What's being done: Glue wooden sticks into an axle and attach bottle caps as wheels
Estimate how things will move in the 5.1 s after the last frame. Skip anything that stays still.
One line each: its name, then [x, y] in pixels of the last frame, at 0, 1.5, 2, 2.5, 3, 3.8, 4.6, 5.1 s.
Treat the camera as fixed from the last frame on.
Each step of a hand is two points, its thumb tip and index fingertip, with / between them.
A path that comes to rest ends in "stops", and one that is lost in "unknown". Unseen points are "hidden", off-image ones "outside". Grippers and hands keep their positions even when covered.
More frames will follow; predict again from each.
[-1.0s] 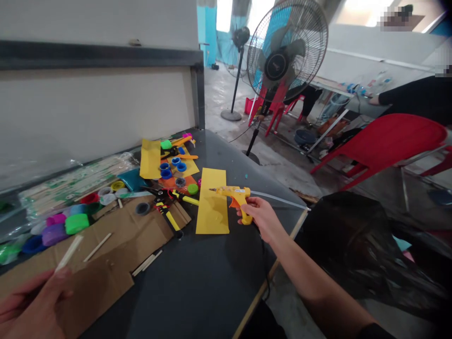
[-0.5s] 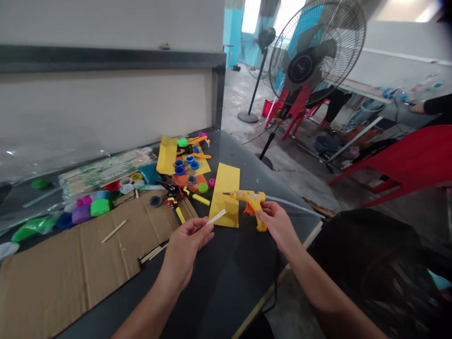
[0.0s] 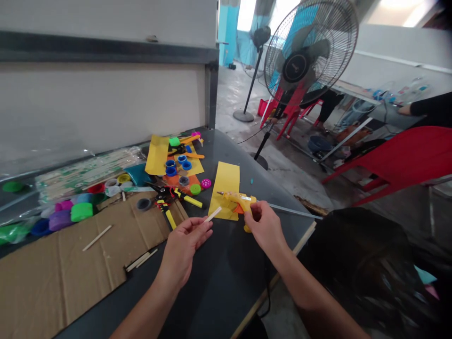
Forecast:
yellow hot glue gun: [242, 201] [218, 218] stops
pair of short wooden sticks: [212, 216] [123, 276] [123, 281] [120, 280] [120, 286] [120, 287] [120, 285] [118, 291]
left hand: [212, 222]/[207, 222] [107, 288]/[115, 279] [103, 297]/[113, 289] [100, 294]/[105, 280] [98, 300]/[100, 298] [96, 304]/[102, 303] [97, 304]/[94, 292] [98, 303]/[100, 302]
right hand: [248, 213]/[250, 211] [136, 271]/[134, 267] [136, 274]/[133, 280] [140, 272]/[132, 275] [138, 276]/[132, 277] [136, 279]/[135, 282] [140, 277]/[135, 276] [132, 286]/[132, 286]

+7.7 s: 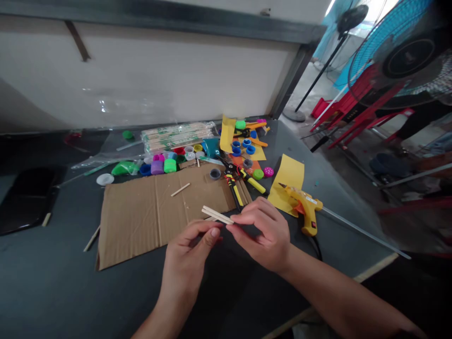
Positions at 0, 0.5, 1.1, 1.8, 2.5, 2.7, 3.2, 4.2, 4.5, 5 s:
pair of short wooden sticks: [218, 216] [211, 222] [221, 236] [225, 224] [208, 215] [206, 211] [207, 211] [219, 212] [215, 213] [215, 213]
left hand: [219, 230]/[219, 226] [217, 230]/[216, 232] [218, 243]/[215, 252] [220, 235]/[212, 220] [201, 225]/[202, 221] [199, 222]/[200, 219] [201, 221]/[200, 218] [214, 220]/[212, 217] [210, 222]/[209, 219] [210, 222]/[209, 218]
right hand: [231, 224]/[232, 223] [224, 233]/[223, 233] [233, 215]/[222, 213] [234, 212]/[231, 210] [230, 219]/[230, 200] [232, 215]/[229, 202] [266, 194]/[272, 181] [276, 218]/[279, 211] [269, 219]/[265, 215] [259, 228]/[254, 219]

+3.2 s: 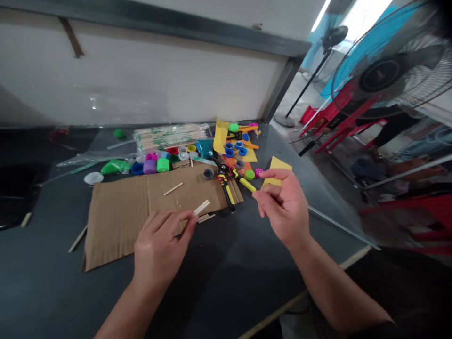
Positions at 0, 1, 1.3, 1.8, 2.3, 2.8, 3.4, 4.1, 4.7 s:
yellow hot glue gun: [293, 200] [293, 200] [293, 200] [293, 200] [294, 199] [296, 199] [306, 195] [235, 198] [238, 200]
pair of short wooden sticks: [200, 209] [212, 210] [208, 211] [208, 211] [208, 211] [213, 212] [209, 209] [183, 206] [182, 204]
left hand: [194, 219]/[194, 216] [207, 217]/[205, 215] [203, 219]/[202, 217] [203, 220]/[202, 216] [202, 220]/[202, 217] [206, 219]/[205, 216] [202, 216]/[202, 213] [174, 213]/[176, 209] [176, 213]/[177, 208]
right hand: [256, 192]/[261, 180] [265, 215]/[268, 209] [259, 216]/[256, 212] [250, 225]/[245, 217] [294, 209]/[296, 213] [295, 211]/[297, 216] [312, 210]/[289, 207] [230, 206]/[224, 212] [227, 212]/[227, 220]

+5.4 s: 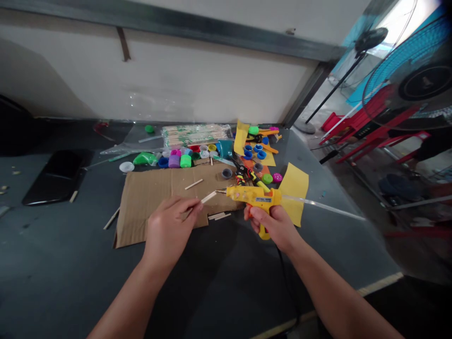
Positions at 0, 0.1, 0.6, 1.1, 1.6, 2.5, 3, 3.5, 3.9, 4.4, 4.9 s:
yellow hot glue gun: [260, 199] [260, 198] [261, 202] [262, 202] [259, 203] [257, 206] [258, 206] [252, 210] [267, 198] [273, 193] [274, 204]
left hand: [201, 206]/[201, 203] [205, 206]/[204, 205] [208, 211]/[211, 211] [207, 211]/[210, 210] [206, 211]/[210, 209] [205, 211]/[211, 209] [202, 209]/[208, 208] [202, 208]/[208, 206] [201, 206]/[207, 204] stops
right hand: [249, 208]/[247, 220] [251, 208]/[247, 219] [249, 211]/[245, 222] [249, 211]/[248, 224] [247, 214]/[245, 223] [245, 216]/[243, 225] [245, 217]/[242, 223] [242, 221]/[238, 224] [266, 206]/[255, 213] [275, 199]/[258, 201] [266, 215]/[257, 213]

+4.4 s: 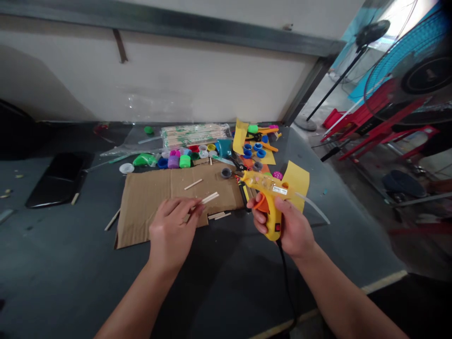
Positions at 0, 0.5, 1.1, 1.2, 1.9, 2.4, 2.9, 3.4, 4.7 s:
yellow hot glue gun: [271, 191] [272, 202] [265, 205] [264, 206] [263, 208] [262, 208] [266, 206] [268, 199] [260, 206]
right hand: [274, 197]/[257, 199] [265, 214]/[256, 211] [254, 216]/[250, 225] [253, 216]/[250, 226] [251, 218]/[252, 229] [251, 219]/[254, 230] [255, 217]/[249, 225] [275, 210]/[260, 213] [254, 216]/[246, 216]

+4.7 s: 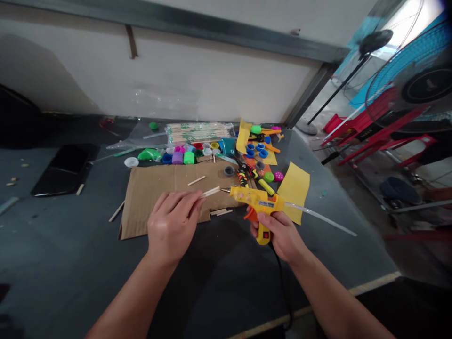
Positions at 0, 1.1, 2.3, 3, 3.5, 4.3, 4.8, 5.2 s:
yellow hot glue gun: [263, 202] [266, 200] [327, 206] [321, 206] [315, 207] stops
pair of short wooden sticks: [210, 193] [195, 183] [184, 176] [198, 183] [203, 187] [212, 194] stops
yellow and black pliers: [247, 173] [247, 173] [247, 173] [247, 173] [247, 173] [246, 174] [248, 172] [311, 140]
left hand: [201, 201]/[203, 195] [196, 190]/[197, 192] [187, 184]/[182, 182] [196, 192]/[191, 186] unknown
right hand: [257, 212]/[248, 213] [270, 214]/[259, 210] [323, 218]/[317, 213] [317, 215]/[317, 213] [319, 216]/[318, 220] [240, 191]/[258, 174] [245, 188]/[260, 168] [316, 149]/[312, 150]

